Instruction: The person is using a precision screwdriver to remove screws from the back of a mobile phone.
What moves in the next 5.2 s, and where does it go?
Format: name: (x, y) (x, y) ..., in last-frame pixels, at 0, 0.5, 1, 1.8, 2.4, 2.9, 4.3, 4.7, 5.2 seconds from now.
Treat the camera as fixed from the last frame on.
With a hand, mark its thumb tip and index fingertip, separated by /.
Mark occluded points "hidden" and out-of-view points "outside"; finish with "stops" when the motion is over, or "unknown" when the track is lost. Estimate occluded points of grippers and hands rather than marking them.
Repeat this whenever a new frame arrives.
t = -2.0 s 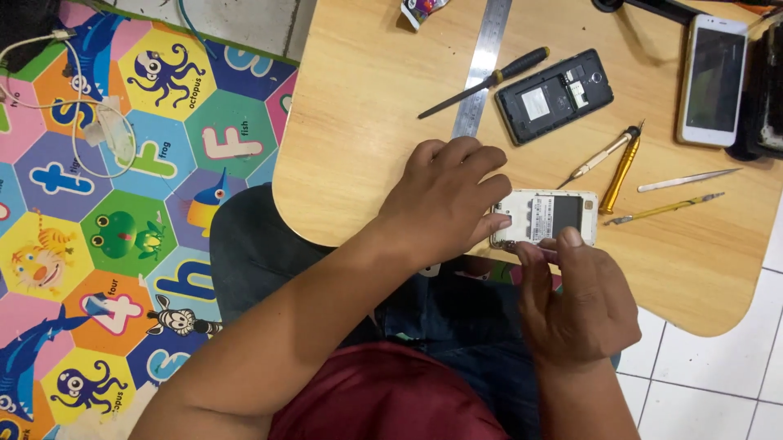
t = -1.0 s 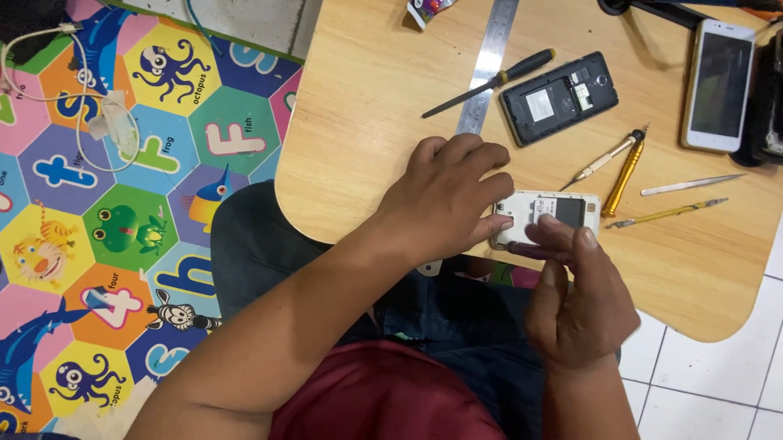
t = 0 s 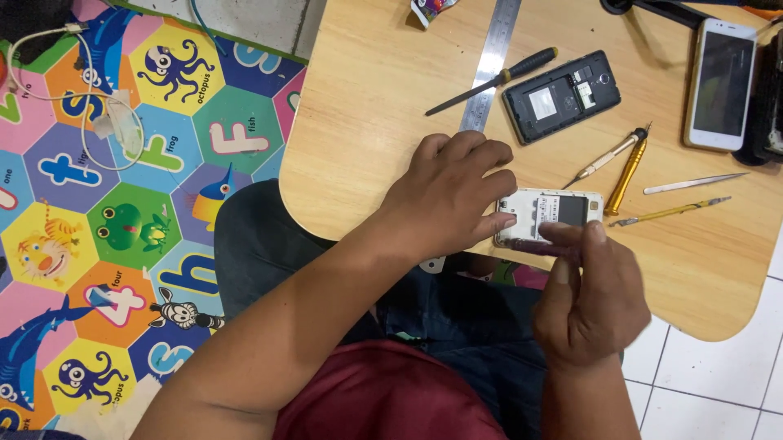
purple precision screwdriver: (540, 248) (543, 248) (544, 244) (539, 244) (542, 245) (560, 248) (632, 233) (622, 231) (624, 229)
left hand: (504, 221)/(500, 192) (503, 221)/(500, 191) (503, 220)/(503, 191) (504, 221)/(500, 193) (505, 221)/(502, 193) (503, 216)/(514, 188) (526, 240)/(503, 251) (510, 232)/(503, 225) (525, 238)/(504, 235)
right hand: (563, 258)/(588, 232) (558, 251)/(589, 232) (566, 249)/(596, 227) (563, 247)/(586, 241) (559, 249)/(588, 245) (556, 249)/(599, 248) (653, 233)/(695, 232) (641, 230)/(687, 228) (644, 229)/(687, 226)

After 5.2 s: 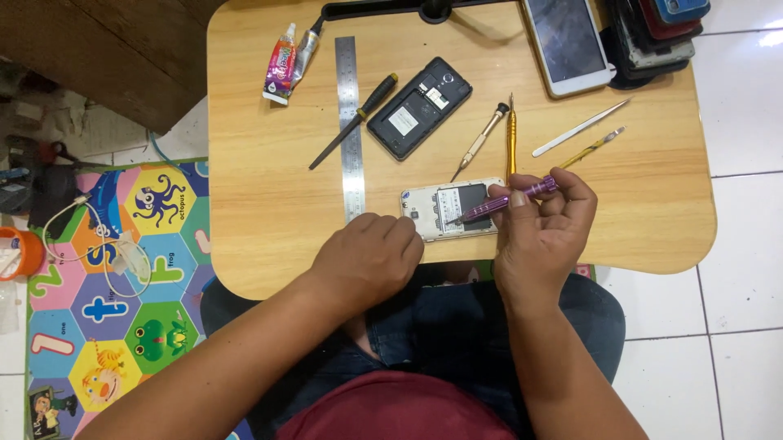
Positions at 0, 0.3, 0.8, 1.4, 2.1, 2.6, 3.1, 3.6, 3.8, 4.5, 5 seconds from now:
purple precision screwdriver: (505, 200) (505, 200) (507, 202) (547, 207) (577, 221) (570, 220) (556, 227) (530, 220) (536, 210) (535, 214) (557, 212)
left hand: (413, 242)/(403, 244) (412, 245)/(406, 234) (409, 224)/(403, 214) (416, 160)/(420, 157) (431, 245)/(420, 180) (430, 243)/(421, 188) stops
right hand: (520, 194)/(558, 176) (518, 193)/(557, 175) (521, 195)/(560, 177) (569, 202)/(606, 187) (590, 218)/(642, 213) (583, 216)/(632, 212) (554, 232)/(592, 222) (519, 218)/(540, 209) (533, 213)/(558, 195) (533, 207)/(561, 198) (547, 212)/(601, 188)

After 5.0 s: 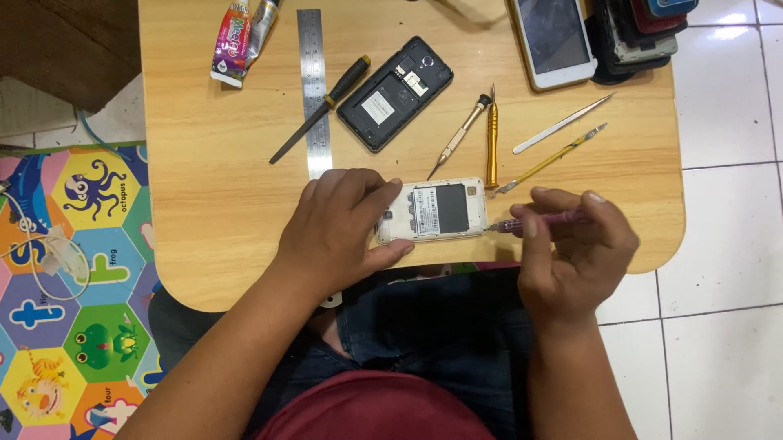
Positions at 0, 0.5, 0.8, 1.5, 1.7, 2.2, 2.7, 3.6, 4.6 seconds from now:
purple precision screwdriver: (541, 221) (567, 221) (518, 221) (489, 243) (490, 237) (496, 231) (506, 222) (552, 241) (551, 283)
right hand: (530, 220)/(588, 198) (574, 212)/(621, 203) (506, 240)/(515, 199) (484, 248)/(490, 242) (485, 246)/(493, 236) (491, 240)/(491, 230) (507, 229)/(506, 217) (569, 229)/(558, 239) (542, 272)/(533, 269)

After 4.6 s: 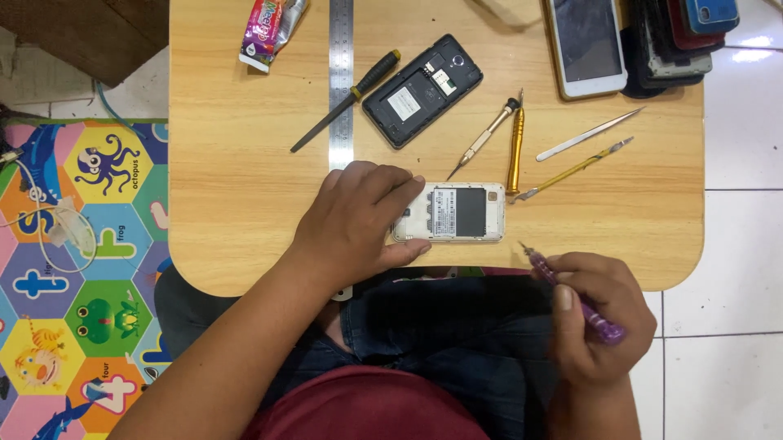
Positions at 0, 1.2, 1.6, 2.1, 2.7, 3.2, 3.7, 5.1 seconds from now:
purple precision screwdriver: (571, 296) (502, 173) (495, 173) (494, 174) (472, 171) (442, 170) (443, 169) (447, 173)
left hand: (420, 248)/(419, 184) (421, 250)/(413, 169) (421, 254)/(407, 150) (422, 253)/(408, 149) (423, 252)/(409, 151) (422, 250)/(414, 162) (422, 251)/(414, 165) (421, 252)/(416, 169)
right hand: (563, 283)/(554, 280) (484, 178)/(538, 146) (478, 178)/(525, 148) (478, 177)/(525, 151) (463, 177)/(491, 131) (456, 151)/(455, 126) (447, 153)/(450, 124) (464, 158)/(460, 137)

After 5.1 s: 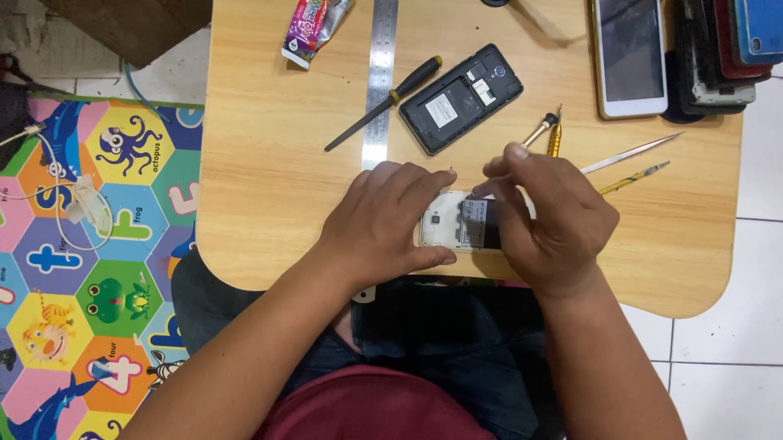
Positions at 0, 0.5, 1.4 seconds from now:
purple precision screwdriver: (489, 187) (491, 186) (645, 152)
right hand: (505, 173)/(509, 153) (504, 177)/(506, 152) (682, 136)/(727, 108)

